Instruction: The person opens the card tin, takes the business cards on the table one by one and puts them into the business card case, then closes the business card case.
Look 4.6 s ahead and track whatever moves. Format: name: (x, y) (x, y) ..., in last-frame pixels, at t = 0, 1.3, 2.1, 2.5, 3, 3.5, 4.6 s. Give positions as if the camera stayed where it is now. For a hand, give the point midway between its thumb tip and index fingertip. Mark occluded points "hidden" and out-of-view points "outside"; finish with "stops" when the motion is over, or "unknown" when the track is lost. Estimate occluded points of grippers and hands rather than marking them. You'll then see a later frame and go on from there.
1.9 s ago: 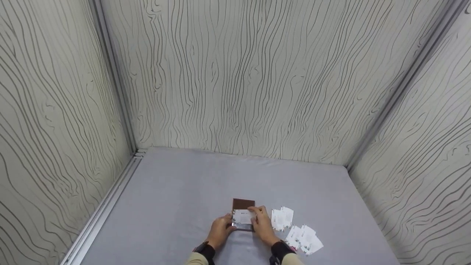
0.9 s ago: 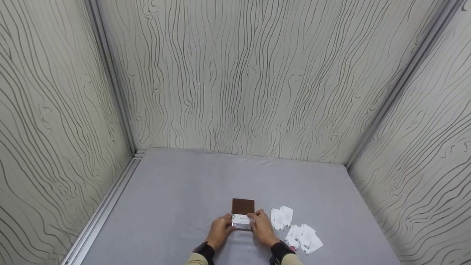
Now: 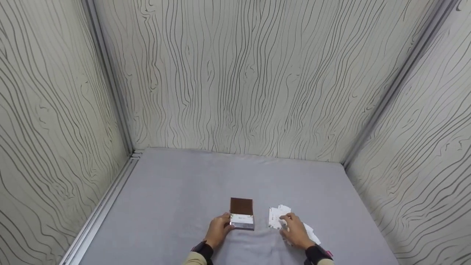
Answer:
white business cards: (308, 230) (304, 234) (275, 225) (252, 213) (242, 215) stops
right hand: (285, 230) (308, 234) (287, 222) (267, 214) (255, 217) (256, 221) (277, 230)

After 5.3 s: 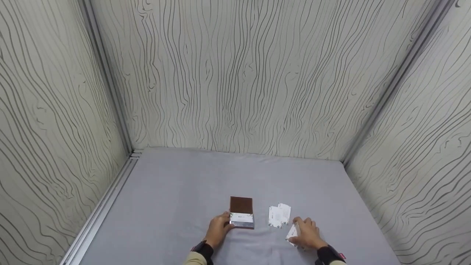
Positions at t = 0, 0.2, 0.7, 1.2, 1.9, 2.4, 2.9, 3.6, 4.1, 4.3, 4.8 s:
white business cards: (294, 233) (294, 233) (293, 234) (292, 233) (267, 225) (251, 215) (241, 214) (240, 218) stops
right hand: (297, 237) (298, 235) (299, 229) (300, 226) (280, 223) (265, 216) (254, 216) (254, 223) (261, 228) (267, 230) (288, 238)

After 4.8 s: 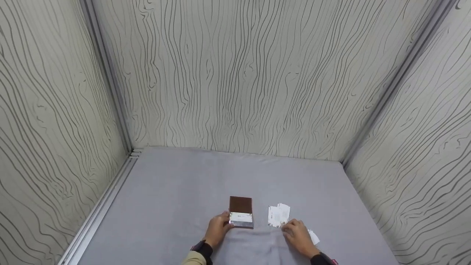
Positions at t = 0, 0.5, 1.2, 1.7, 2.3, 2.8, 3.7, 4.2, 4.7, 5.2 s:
white business cards: (313, 238) (305, 237) (303, 237) (304, 239) (306, 241) (299, 234) (264, 220) (246, 213) (241, 214) (241, 215)
right hand: (288, 238) (300, 241) (305, 242) (307, 242) (314, 237) (311, 233) (277, 220) (259, 215) (254, 216) (253, 216)

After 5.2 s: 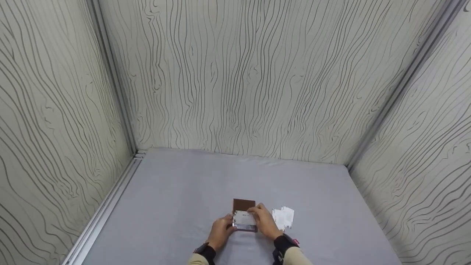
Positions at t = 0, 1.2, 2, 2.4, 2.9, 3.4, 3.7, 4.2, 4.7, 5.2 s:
white business cards: (279, 219) (279, 219) (278, 219) (279, 222) (280, 225) (282, 227) (284, 229) (284, 228) (276, 221) (258, 216)
right hand: (256, 219) (267, 225) (283, 225) (284, 228) (286, 229) (288, 231) (290, 232) (293, 222) (286, 216) (272, 213)

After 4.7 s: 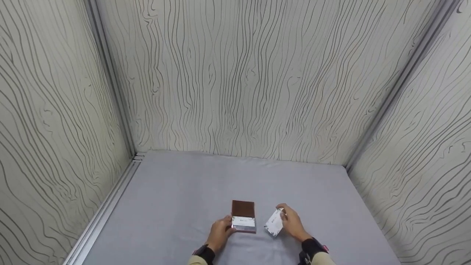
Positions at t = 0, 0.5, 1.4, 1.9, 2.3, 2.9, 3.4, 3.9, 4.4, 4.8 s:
white business cards: (274, 222) (257, 218) (244, 215) (243, 218) stops
white business cards: (286, 215) (286, 215) (286, 215) (286, 215) (286, 215) (286, 215) (286, 216) (283, 219) (285, 228) (285, 227)
right hand: (285, 217) (270, 214) (257, 215) (255, 223) (255, 225) (262, 222) (285, 221) (287, 225) (290, 230) (292, 229)

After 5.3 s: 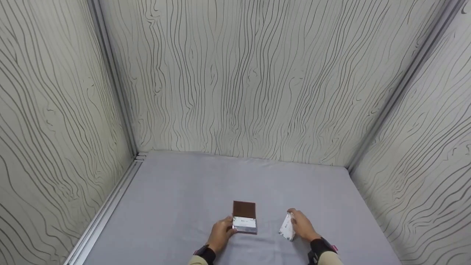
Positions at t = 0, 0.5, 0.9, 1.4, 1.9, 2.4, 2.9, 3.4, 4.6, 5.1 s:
white business cards: (287, 227) (287, 224) (279, 220) (267, 215) (257, 215) (249, 216) (244, 219) stops
right hand: (295, 221) (295, 220) (288, 216) (278, 213) (269, 215) (261, 217) (258, 221) (257, 226) (262, 216) (257, 212)

